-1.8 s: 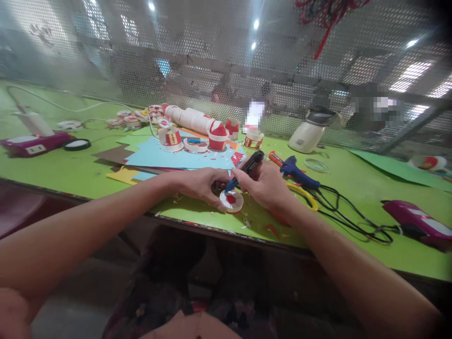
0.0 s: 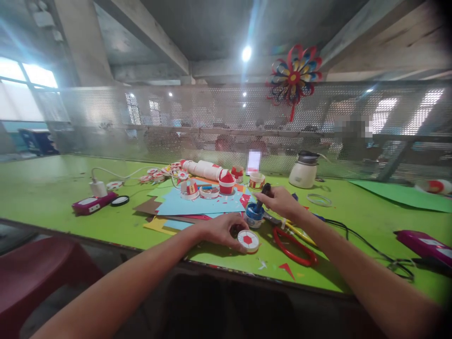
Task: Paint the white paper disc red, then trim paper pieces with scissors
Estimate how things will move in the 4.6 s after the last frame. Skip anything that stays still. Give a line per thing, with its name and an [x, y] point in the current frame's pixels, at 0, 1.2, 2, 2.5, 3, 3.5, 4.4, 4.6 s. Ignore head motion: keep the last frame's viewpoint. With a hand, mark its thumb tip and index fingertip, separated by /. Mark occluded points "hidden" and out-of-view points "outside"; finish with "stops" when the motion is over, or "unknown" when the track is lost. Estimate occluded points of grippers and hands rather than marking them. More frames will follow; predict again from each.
black marker with blue tip: [263, 196] [259, 199] [264, 197] [261, 197] [262, 196] [271, 189] [262, 214] [259, 215]
right hand: [252, 196]/[267, 206] [248, 197]/[260, 207] [253, 200]/[264, 205] [251, 196]/[262, 206] [252, 196]/[263, 205] [268, 175]/[276, 191] [256, 203]/[263, 219] [253, 207]/[257, 217]

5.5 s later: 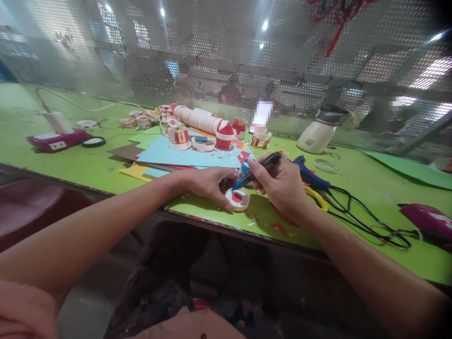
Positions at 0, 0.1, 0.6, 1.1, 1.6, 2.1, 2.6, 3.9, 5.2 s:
right hand: [248, 163]/[253, 173] [247, 163]/[252, 173] [247, 164]/[253, 173] [245, 166]/[252, 175] [241, 171]/[248, 179] [253, 163]/[258, 175] [249, 166]/[255, 176] [246, 167]/[253, 176] [250, 165]/[255, 177]

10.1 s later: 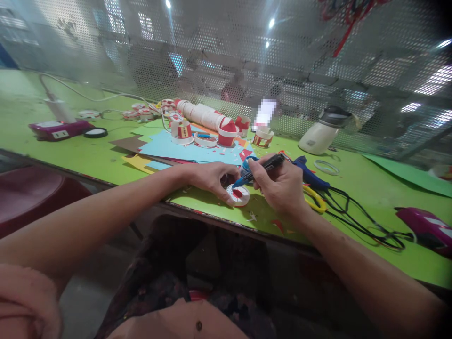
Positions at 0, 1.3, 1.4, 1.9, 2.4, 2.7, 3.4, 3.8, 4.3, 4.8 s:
black marker with blue tip: [258, 170] [264, 168] [261, 169] [260, 170] [258, 171] [256, 175] [268, 168] [261, 171] stops
right hand: [249, 164]/[254, 173] [258, 157]/[261, 171] [254, 159]/[258, 172] [252, 160]/[258, 173] [249, 163]/[254, 173] [245, 172]/[249, 178] [261, 159]/[264, 170] [255, 163]/[259, 170] [252, 164]/[257, 174] [251, 164]/[258, 175]

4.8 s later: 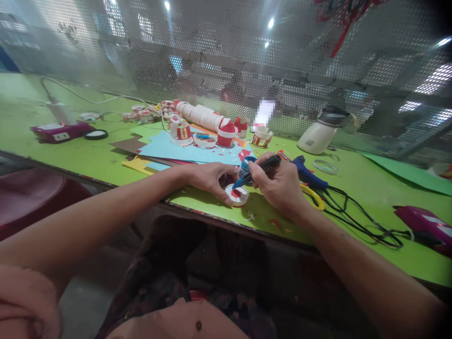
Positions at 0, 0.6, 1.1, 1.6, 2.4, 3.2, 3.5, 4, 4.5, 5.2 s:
black marker with blue tip: [256, 172] [266, 166] [260, 169] [258, 170] [265, 166] [257, 171] stops
right hand: [249, 164]/[256, 175] [259, 156]/[263, 169] [253, 160]/[259, 172] [250, 161]/[257, 173] [260, 154]/[263, 170] [249, 160]/[255, 174] [247, 162]/[254, 173] [252, 160]/[258, 173] stops

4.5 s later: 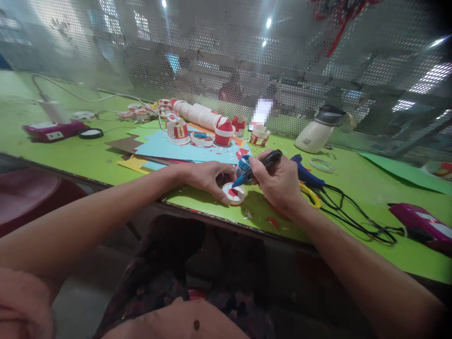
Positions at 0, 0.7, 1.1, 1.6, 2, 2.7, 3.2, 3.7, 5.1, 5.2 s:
black marker with blue tip: [257, 169] [256, 169] [255, 169] [253, 169] [265, 162] [259, 166] [281, 145] [276, 147] [286, 142] [279, 147]
right hand: [250, 158]/[255, 170] [249, 159]/[254, 171] [247, 160]/[252, 171] [242, 160]/[255, 174] [260, 149]/[263, 167] [251, 154]/[256, 170] [287, 136]/[281, 142] [278, 135]/[277, 150] [291, 124]/[289, 143] [281, 131]/[281, 147]

